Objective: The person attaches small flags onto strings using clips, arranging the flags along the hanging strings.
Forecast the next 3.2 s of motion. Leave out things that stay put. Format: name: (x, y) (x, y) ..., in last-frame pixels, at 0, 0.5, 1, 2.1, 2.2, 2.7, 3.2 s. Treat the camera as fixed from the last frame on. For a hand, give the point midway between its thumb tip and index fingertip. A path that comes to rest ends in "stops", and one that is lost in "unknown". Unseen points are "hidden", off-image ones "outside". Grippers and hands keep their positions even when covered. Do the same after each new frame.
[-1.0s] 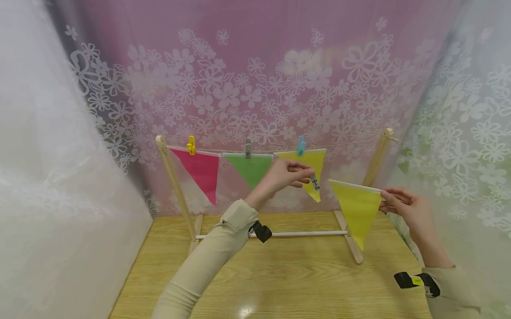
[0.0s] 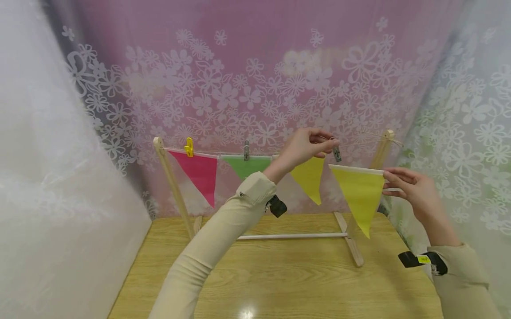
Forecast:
yellow triangular flag: (361, 192) (364, 187) (363, 180) (361, 177) (362, 177) stops
gray clip: (337, 154) (348, 138) (349, 132) (355, 143) stops
left hand: (341, 142) (353, 125) (356, 121) (364, 134) (363, 135) stops
right hand: (388, 173) (391, 165) (385, 156) (383, 151) stops

